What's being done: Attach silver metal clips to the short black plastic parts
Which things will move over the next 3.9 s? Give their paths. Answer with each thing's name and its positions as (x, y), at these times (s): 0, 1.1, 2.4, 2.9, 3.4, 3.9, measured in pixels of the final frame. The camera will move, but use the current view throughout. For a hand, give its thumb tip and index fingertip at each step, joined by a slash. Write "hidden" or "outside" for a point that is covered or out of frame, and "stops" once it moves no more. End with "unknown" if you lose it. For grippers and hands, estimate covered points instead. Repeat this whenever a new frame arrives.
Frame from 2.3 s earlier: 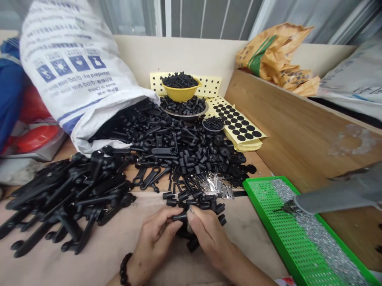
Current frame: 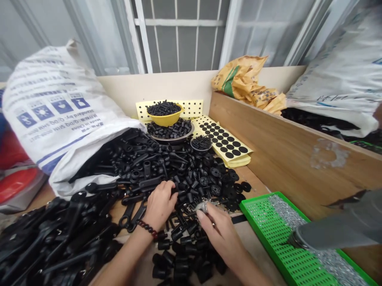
short black plastic part: (174, 191) (193, 236) (193, 255) (194, 256) (205, 263) (197, 261)
left hand: (172, 192)/(175, 189) (188, 241)/(192, 226) (196, 260)/(201, 252) (194, 259)/(200, 255) (200, 271)/(211, 267) (198, 265)/(205, 260)
right hand: (200, 211)/(206, 227) (212, 240)/(209, 254) (204, 247)/(207, 267) (210, 263)/(207, 280) (209, 258)/(208, 277) (208, 259)/(206, 277)

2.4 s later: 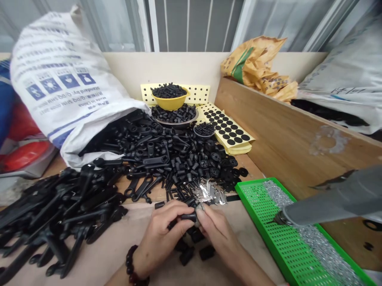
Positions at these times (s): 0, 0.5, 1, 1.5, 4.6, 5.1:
short black plastic part: (188, 217) (188, 217) (197, 222) (191, 221) hidden (186, 284)
left hand: (190, 219)/(195, 214) (188, 218)/(194, 216) (193, 226)/(203, 224) (191, 223)/(198, 220) unknown
right hand: (198, 212)/(199, 227) (202, 222)/(199, 234) stops

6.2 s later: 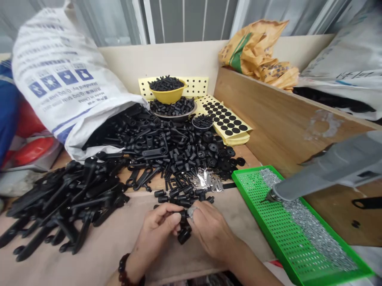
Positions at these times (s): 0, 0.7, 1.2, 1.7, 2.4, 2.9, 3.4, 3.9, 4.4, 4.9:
short black plastic part: (183, 214) (185, 209) (186, 202) (184, 202) (187, 206) (187, 205) (186, 206) (191, 208) (189, 204) (185, 207)
left hand: (182, 215)/(183, 213) (180, 213)/(187, 209) (180, 211)/(190, 208) (182, 205)/(187, 197) (183, 209)/(191, 205) (184, 206)/(189, 204) (185, 206)/(187, 204) (182, 215)/(193, 210) (182, 214)/(192, 209) (185, 210)/(190, 201)
right hand: (193, 218)/(193, 231) (190, 203)/(192, 222) (192, 197)/(192, 214) (194, 202)/(191, 215) (194, 204)/(193, 221) (197, 209)/(195, 221) (196, 208)/(194, 221) (194, 201)/(196, 222) stops

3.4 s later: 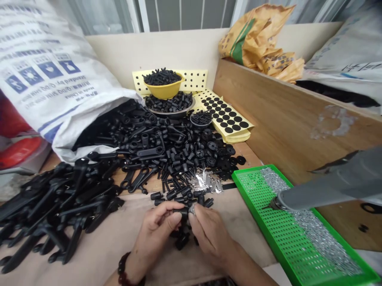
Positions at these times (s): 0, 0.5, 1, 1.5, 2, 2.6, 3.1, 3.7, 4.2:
short black plastic part: (183, 213) (189, 215) (187, 210) (183, 214) (182, 216) (186, 221) (162, 203) hidden hidden
left hand: (182, 214)/(184, 210) (179, 224)/(191, 218) (178, 222)/(190, 217) (182, 217)/(187, 208) (182, 220)/(183, 215) (182, 227)/(188, 223) (164, 204)/(167, 202) (160, 205)/(165, 208) (161, 185)/(167, 183)
right hand: (194, 215)/(192, 229) (192, 207)/(194, 229) (193, 209)/(192, 227) (192, 209)/(192, 228) (193, 220)/(191, 234) (192, 214)/(190, 233) (198, 199)/(203, 213) (194, 200)/(201, 213) (196, 195)/(203, 208)

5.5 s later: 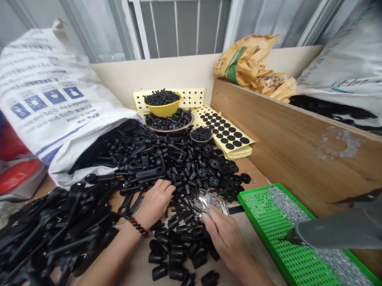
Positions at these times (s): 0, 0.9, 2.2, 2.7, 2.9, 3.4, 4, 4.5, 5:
short black plastic part: hidden (192, 232) (197, 257) (200, 264) (199, 265) (198, 265) (203, 282) (199, 278) (197, 272)
left hand: (170, 194)/(178, 194) (192, 237)/(198, 231) (197, 255)/(198, 252) (196, 265)/(200, 262) (195, 262)/(199, 262) (196, 264)/(198, 264) (202, 283)/(200, 279) (195, 281)/(199, 282) (198, 282)/(200, 272)
right hand: (207, 214)/(209, 229) (206, 237)/(206, 247) (209, 263)/(208, 277) (210, 265)/(209, 283) (208, 267)/outside (209, 270)/outside (214, 285)/outside (209, 283)/outside (208, 269)/outside

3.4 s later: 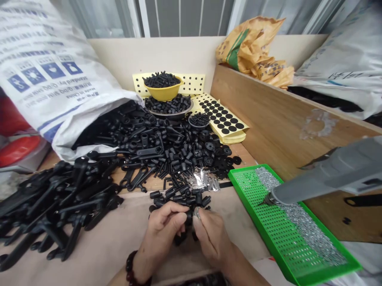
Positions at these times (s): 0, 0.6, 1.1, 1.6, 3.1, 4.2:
short black plastic part: (189, 216) (192, 228) (189, 226) (187, 222) hidden hidden
left hand: (187, 214)/(188, 216) (191, 226)/(190, 227) (185, 227)/(189, 229) (187, 228)/(190, 223) (162, 183)/(166, 185) (189, 189)/(183, 192)
right hand: (197, 219)/(194, 233) (200, 229)/(195, 238) (197, 227)/(196, 243) (197, 220)/(200, 236) (197, 195)/(201, 206) (194, 193)/(192, 197)

